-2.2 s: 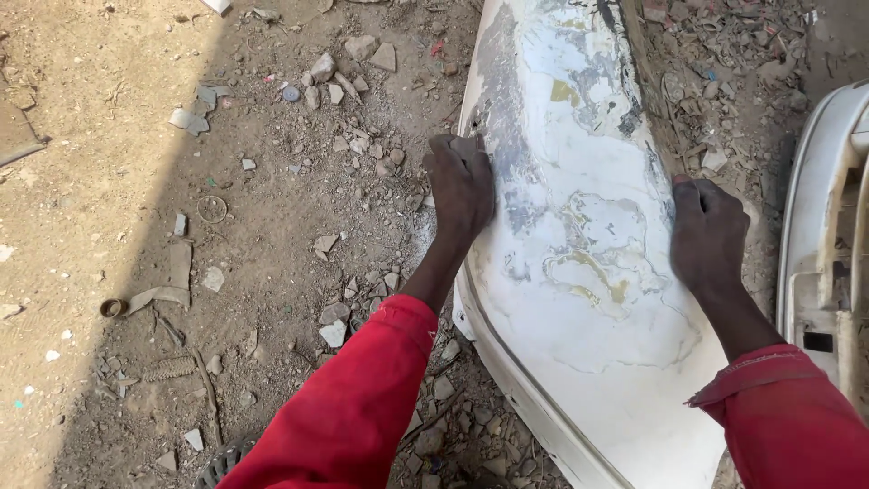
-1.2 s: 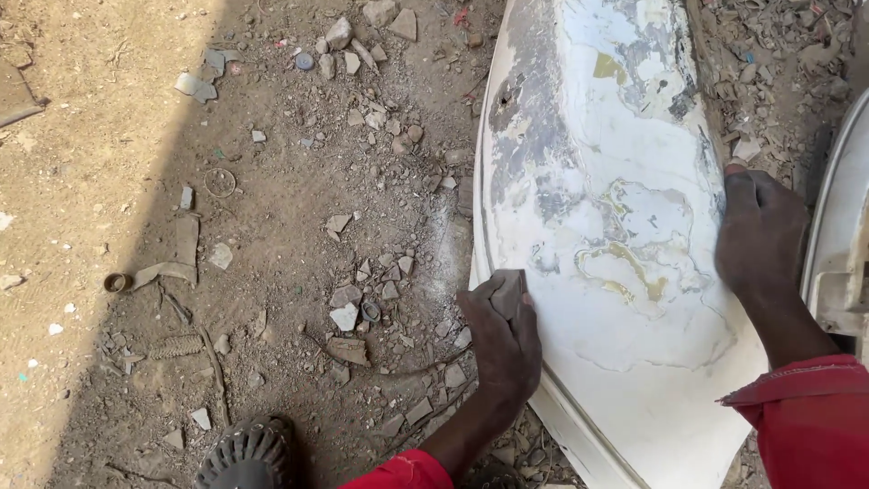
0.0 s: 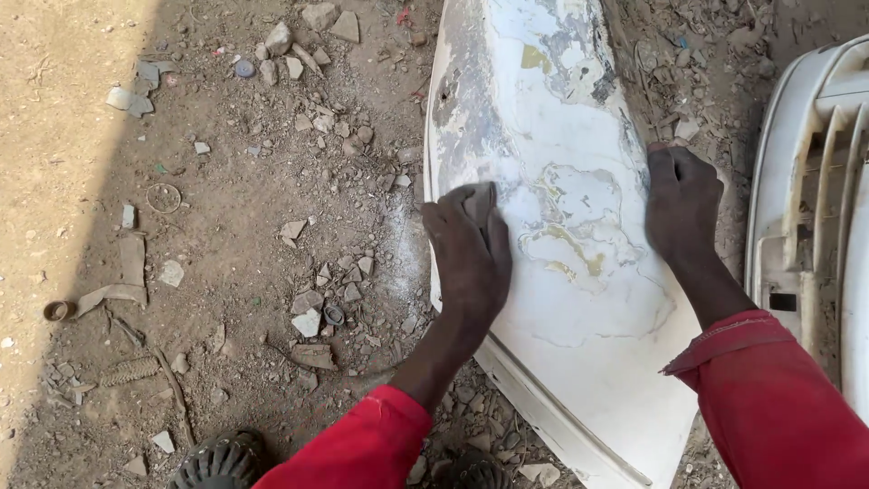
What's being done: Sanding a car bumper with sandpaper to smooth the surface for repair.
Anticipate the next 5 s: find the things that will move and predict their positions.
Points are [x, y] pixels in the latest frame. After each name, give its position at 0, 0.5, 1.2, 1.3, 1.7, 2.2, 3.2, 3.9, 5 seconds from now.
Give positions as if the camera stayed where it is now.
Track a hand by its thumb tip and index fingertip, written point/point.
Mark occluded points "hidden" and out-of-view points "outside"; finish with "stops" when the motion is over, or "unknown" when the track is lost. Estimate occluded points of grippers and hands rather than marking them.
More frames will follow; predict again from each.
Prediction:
folded grey sandpaper: [478, 204] [463, 100] [446, 130] [461, 178] [437, 120] [471, 166] [497, 245] [504, 265] [516, 167]
left hand: [491, 212]/[470, 192] [475, 106]/[450, 93] [457, 134]/[436, 125] [473, 184]/[448, 171] [451, 112]/[426, 114] [481, 173]/[460, 159] [515, 249]/[487, 235] [522, 277]/[495, 257] [527, 180]/[506, 159]
right hand: [659, 148]/[658, 186] [663, 146]/[660, 189] [664, 151]/[646, 151] [661, 147]/[644, 177] [662, 150]/[640, 156] [655, 150]/[662, 196] [653, 150]/[653, 195] [658, 154]/[641, 172] [657, 149]/[656, 195]

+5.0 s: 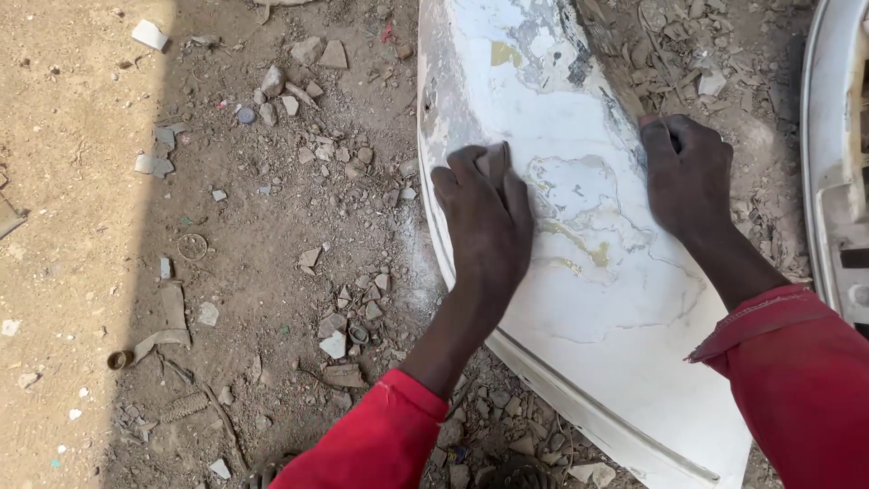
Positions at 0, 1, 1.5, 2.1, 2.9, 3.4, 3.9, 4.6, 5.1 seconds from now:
folded grey sandpaper: [493, 163] [544, 104] [543, 79] [469, 286] [550, 237] [507, 249] [284, 255] [456, 265] [488, 271]
flat reddish sanding block: hidden hidden hidden [482, 284] [543, 258] [584, 240] [544, 196] [506, 224] [485, 247]
left hand: [506, 174]/[483, 156] [575, 122]/[561, 101] [553, 91]/[528, 60] [462, 255]/[485, 235] [545, 253]/[529, 220] [499, 248]/[499, 241] [270, 242]/[266, 246] [437, 264]/[449, 260] [467, 264]/[475, 256]
right hand: [649, 115]/[658, 164] [659, 117]/[647, 150] [659, 119]/[649, 156] [661, 129]/[648, 137] [571, 298]/[592, 242] [605, 260]/[605, 256] [573, 193]/[570, 204] [526, 239]/[538, 244] [537, 283]/[502, 251]

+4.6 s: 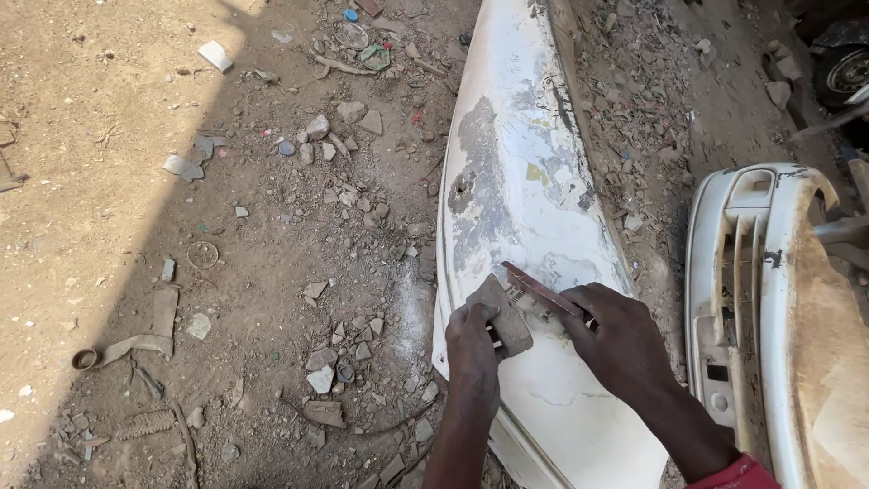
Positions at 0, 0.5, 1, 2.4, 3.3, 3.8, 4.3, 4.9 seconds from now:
folded grey sandpaper: [500, 315] [519, 325] [523, 322] [508, 315] [492, 310] [455, 286] [460, 285] [467, 281]
flat reddish sanding block: [543, 292] [533, 306] [538, 311] [531, 324] [514, 307] hidden hidden hidden
left hand: [486, 312]/[492, 311] [505, 316]/[508, 311] [515, 316]/[528, 305] [518, 292]/[522, 310] [512, 294]/[506, 301] [479, 273]/[448, 284] [481, 275]/[452, 275] [481, 271]/[460, 268]
right hand: [561, 306]/[562, 311] [570, 338]/[545, 310] [547, 341]/[547, 337] [531, 363]/[533, 307] [517, 352]/[509, 314] [614, 274]/[641, 261] [615, 241]/[615, 248] [617, 239]/[610, 244]

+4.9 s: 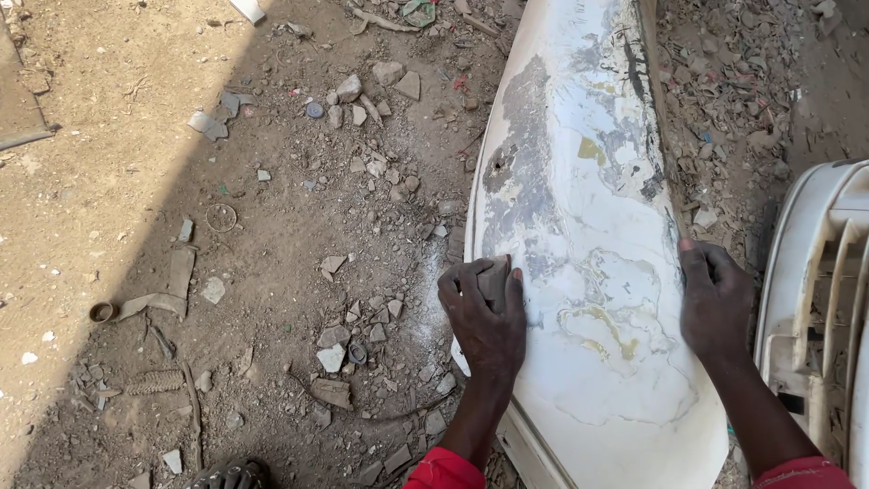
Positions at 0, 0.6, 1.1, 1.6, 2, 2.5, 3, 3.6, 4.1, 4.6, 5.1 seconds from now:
folded grey sandpaper: [493, 280] [496, 282] [490, 300] [476, 250] [470, 253] [471, 283] [470, 289] [455, 222] [465, 221] [485, 212] [508, 216]
left hand: [511, 270]/[486, 263] [508, 273]/[499, 262] [500, 295]/[489, 288] [491, 240]/[481, 241] [483, 247]/[471, 241] [484, 278]/[472, 273] [483, 280]/[474, 275] [471, 216]/[466, 214] [477, 217]/[466, 215] [499, 207]/[488, 205] [521, 214]/[514, 210]
right hand: [689, 244]/[679, 249] [690, 244]/[682, 249] [691, 244]/[680, 251] [697, 242]/[705, 285] [690, 241]/[698, 285] [690, 241]/[694, 281] [691, 240]/[700, 286] [692, 236]/[698, 278] [690, 240]/[699, 285] stops

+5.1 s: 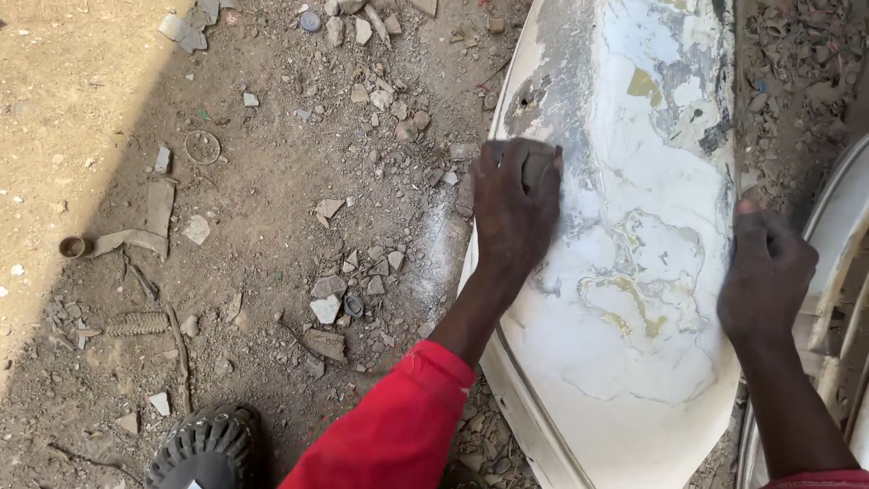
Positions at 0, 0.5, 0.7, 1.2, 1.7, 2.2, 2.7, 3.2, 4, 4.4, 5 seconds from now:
folded grey sandpaper: [535, 163] [528, 158] [525, 240] [530, 250] [546, 254] [558, 250] [540, 256] [525, 224] [546, 213] [543, 258] [535, 237]
left hand: [552, 161]/[543, 156] [545, 157]/[539, 153] [544, 235]/[538, 229] [546, 246]/[544, 238] [558, 253]/[560, 245] [574, 252]/[574, 241] [556, 253]/[555, 244] [543, 220]/[541, 219] [560, 208]/[556, 196] [560, 255]/[557, 250] [554, 227]/[549, 226]
right hand: [748, 206]/[751, 262] [750, 201]/[754, 256] [752, 209]/[752, 261] [750, 206]/[753, 258] [747, 206]/[751, 263] [749, 206]/[753, 260] [751, 208]/[752, 260] [751, 208]/[755, 262] [747, 207]/[748, 261] [750, 208]/[734, 253] [754, 208]/[744, 258]

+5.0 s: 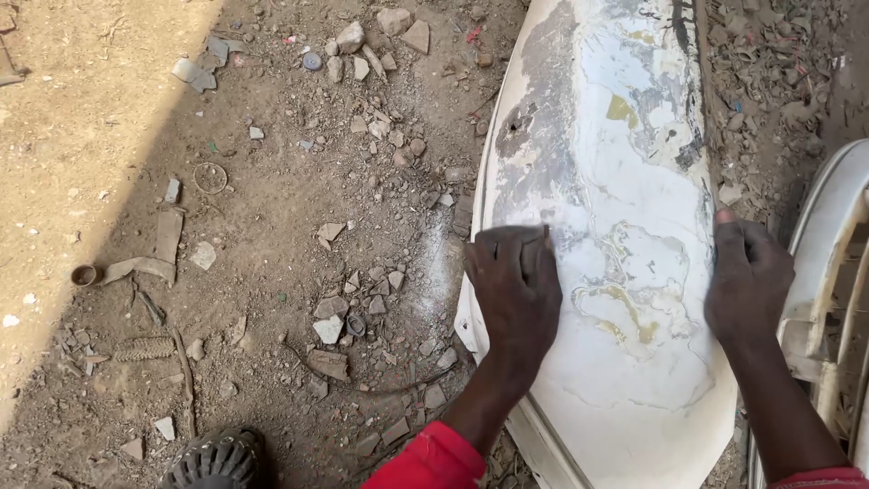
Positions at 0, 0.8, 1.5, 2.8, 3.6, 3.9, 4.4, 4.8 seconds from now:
folded grey sandpaper: [527, 246] [532, 254] [527, 242] [521, 193] [520, 131] [521, 287] [504, 202] [534, 161]
left hand: [544, 236]/[539, 236] [545, 248]/[545, 246] [542, 228]/[538, 232] [537, 188]/[528, 185] [529, 134]/[529, 124] [534, 281]/[533, 277] [519, 198]/[513, 195] [547, 164]/[542, 158]
right hand: [730, 214]/[725, 261] [726, 214]/[732, 266] [730, 216]/[735, 264] [720, 215]/[726, 265] [725, 215]/[716, 261] [725, 215]/[729, 267] [728, 216]/[710, 247] [724, 214]/[716, 257]

